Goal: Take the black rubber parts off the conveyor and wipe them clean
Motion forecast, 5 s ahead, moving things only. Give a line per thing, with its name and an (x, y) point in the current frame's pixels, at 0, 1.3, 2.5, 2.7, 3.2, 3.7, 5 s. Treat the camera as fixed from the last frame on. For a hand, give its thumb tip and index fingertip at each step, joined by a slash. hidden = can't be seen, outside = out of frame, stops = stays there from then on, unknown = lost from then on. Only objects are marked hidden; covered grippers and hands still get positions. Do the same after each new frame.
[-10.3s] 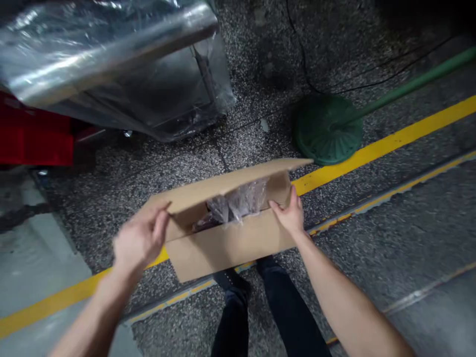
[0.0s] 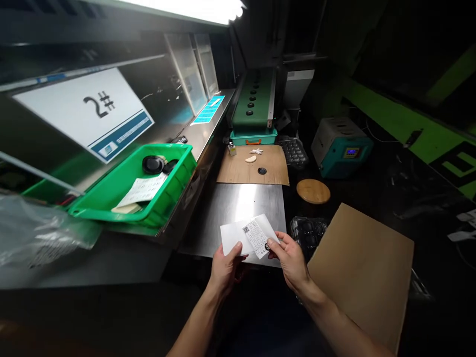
white label backing sheet: (245, 241) (151, 353) (199, 354) outside outside hidden hidden
white printed sticker label: (259, 236) (144, 342) hidden hidden hidden hidden hidden
left hand: (241, 243)/(242, 238) outside/(159, 334) (198, 344)/outside (194, 352)/outside outside unknown
right hand: (271, 240)/(271, 234) (168, 344)/(170, 316) (200, 336)/(200, 338) (199, 335)/(199, 343) outside unknown

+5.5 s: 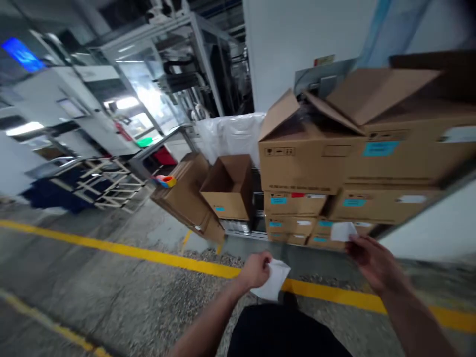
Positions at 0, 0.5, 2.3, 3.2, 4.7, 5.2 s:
brown cardboard box: (309, 154) (309, 154) (300, 140) (307, 141) stops
white label backing sheet: (272, 281) (270, 274) hidden (303, 208) (317, 170) (322, 170)
white printed sticker label: (343, 232) (324, 225) (331, 178) (329, 176) (340, 149) (338, 146)
left hand: (263, 269)/(271, 265) (272, 259)/(278, 262) unknown
right hand: (351, 238)/(352, 236) (329, 228)/(332, 228) (337, 172)/(338, 175) (332, 191)/(330, 185) (356, 147)/(354, 152) (354, 144)/(352, 150)

